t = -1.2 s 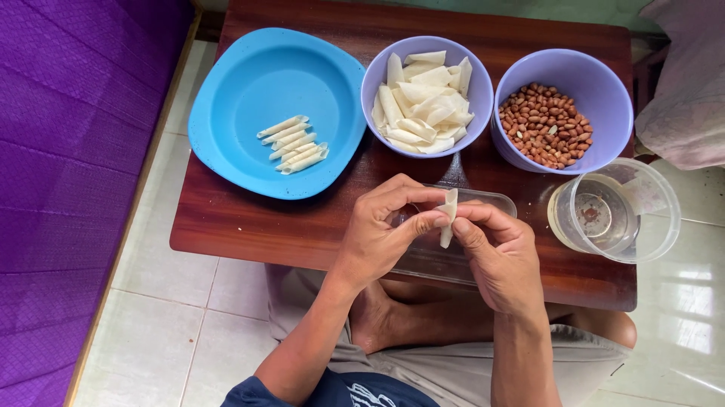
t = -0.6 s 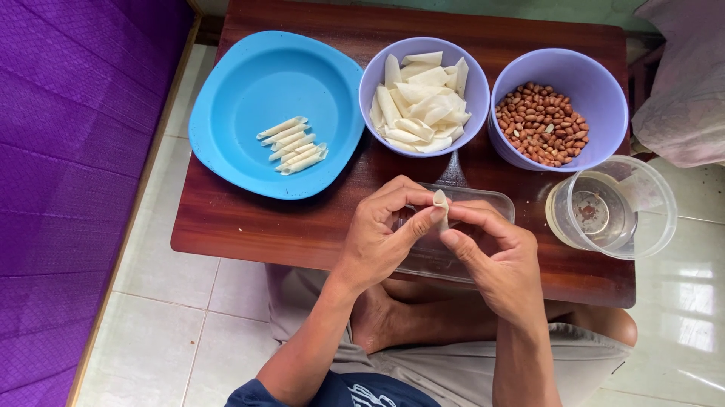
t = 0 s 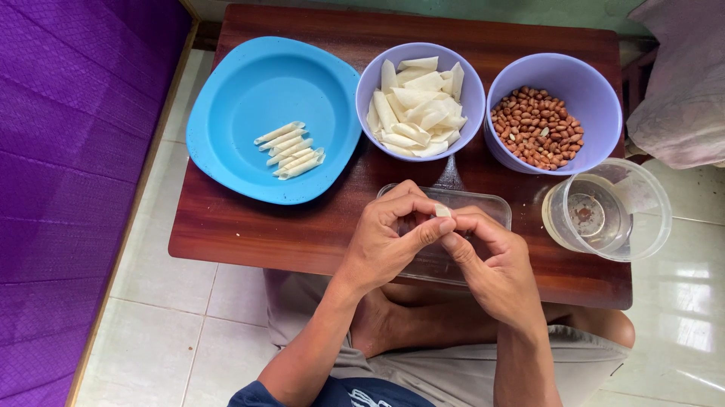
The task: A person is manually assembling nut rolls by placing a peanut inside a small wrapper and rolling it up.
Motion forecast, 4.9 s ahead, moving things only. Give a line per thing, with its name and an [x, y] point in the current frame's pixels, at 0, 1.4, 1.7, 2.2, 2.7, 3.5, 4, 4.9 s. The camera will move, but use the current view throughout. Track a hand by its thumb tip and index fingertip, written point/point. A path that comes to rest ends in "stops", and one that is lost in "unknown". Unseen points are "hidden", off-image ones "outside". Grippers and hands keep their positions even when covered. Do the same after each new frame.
small white pastry wrapper roll: [443, 213] [441, 218] [464, 215] [481, 229] [491, 229] [484, 220] [492, 213] [485, 209]
left hand: [451, 225]/[450, 214] [434, 209]/[438, 204] [438, 214]/[440, 196] [473, 237]/[479, 227] [463, 227]/[472, 216] [468, 234]/[466, 230] [466, 231]/[475, 198] [463, 232]/[476, 192]
right hand: [439, 234]/[430, 232] [441, 230]/[429, 225] [458, 225]/[446, 215] [465, 236]/[453, 220] [479, 233]/[467, 216] [476, 226]/[467, 220] [485, 217]/[474, 217] [471, 222]/[468, 217]

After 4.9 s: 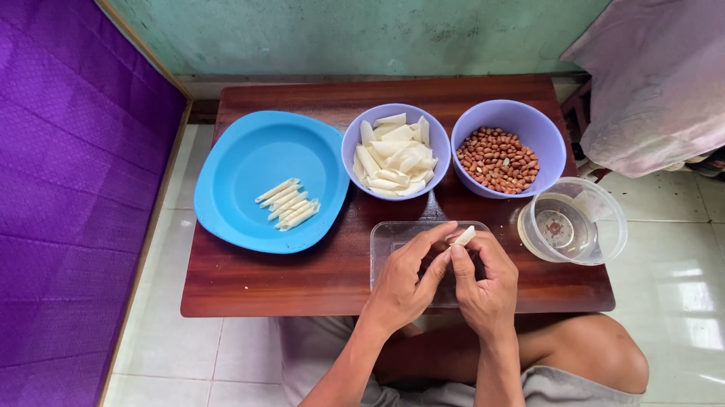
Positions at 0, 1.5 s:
left hand: [448, 261]/[453, 225] [432, 230]/[440, 211]
right hand: [454, 252]/[450, 247] [441, 250]/[437, 236]

